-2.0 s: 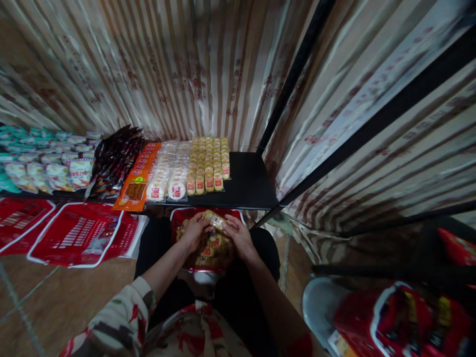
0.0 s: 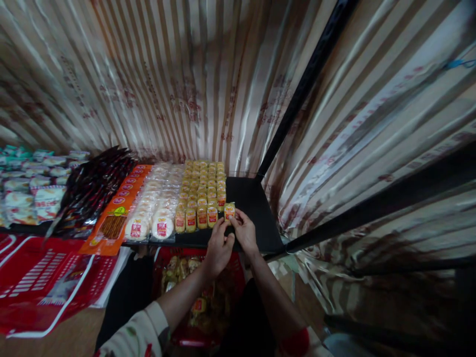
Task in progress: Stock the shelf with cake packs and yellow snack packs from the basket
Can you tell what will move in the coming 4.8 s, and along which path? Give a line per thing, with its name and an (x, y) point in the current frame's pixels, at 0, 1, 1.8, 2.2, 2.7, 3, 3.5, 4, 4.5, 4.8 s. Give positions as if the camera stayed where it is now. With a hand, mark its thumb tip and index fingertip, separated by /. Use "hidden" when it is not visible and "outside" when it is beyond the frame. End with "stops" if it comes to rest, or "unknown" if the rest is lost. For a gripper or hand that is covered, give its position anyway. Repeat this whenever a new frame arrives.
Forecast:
small yellow cake pack with red label: hidden hidden hidden hidden hidden hidden (188, 300) (217, 266) (236, 225) (226, 215)
left hand: (230, 235)/(231, 222) (230, 223)/(226, 212) (218, 247)/(224, 238) (175, 286)/(180, 281) unknown
right hand: (231, 216)/(232, 210) (224, 212)/(225, 205) (226, 224)/(225, 223) (197, 276)/(194, 274) (196, 304)/(189, 299) (195, 306)/(189, 298) (195, 308)/(190, 294) (219, 275)/(217, 261) (237, 233)/(237, 224) (229, 221)/(229, 214)

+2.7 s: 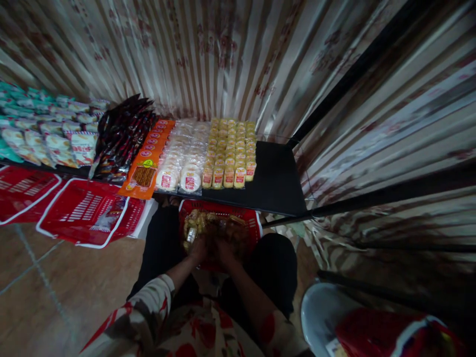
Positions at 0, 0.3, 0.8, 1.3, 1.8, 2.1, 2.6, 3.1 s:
small yellow cake pack with red label: hidden hidden (212, 243) (245, 220) (268, 186) (257, 177) (253, 178) (253, 175)
right hand: (216, 247)/(210, 242) (216, 248)/(210, 242) (217, 249)/(213, 239) (246, 227)/(243, 216) (268, 194)/(266, 187) (260, 183)/(259, 177) (256, 180)/(255, 174) (257, 184)/(259, 174)

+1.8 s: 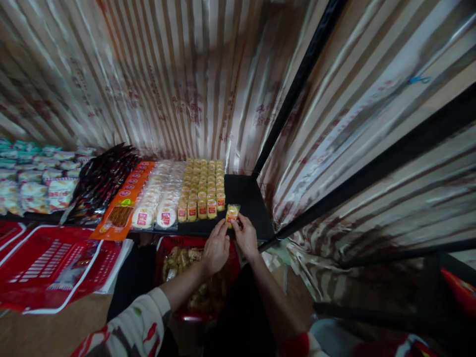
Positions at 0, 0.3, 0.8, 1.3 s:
small yellow cake pack with red label: (232, 213) (224, 206) stops
left hand: (226, 237)/(229, 224) (220, 233)/(222, 216) (214, 233)/(216, 214) (218, 229)/(226, 216)
right hand: (233, 220)/(233, 214) (226, 210)/(226, 205) (224, 208)/(224, 203) (225, 212)/(226, 203)

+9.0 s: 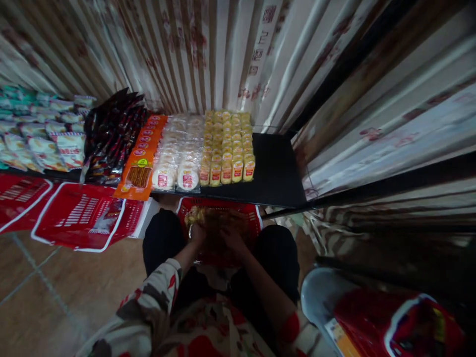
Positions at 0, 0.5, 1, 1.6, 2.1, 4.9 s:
small yellow cake pack with red label: hidden hidden (219, 230) (224, 232) (242, 236) (256, 125)
right hand: (220, 232)/(216, 229) (223, 231)/(219, 223) (227, 234)/(221, 221) (228, 240)/(226, 231) (243, 241)/(241, 227) (258, 133)/(256, 132)

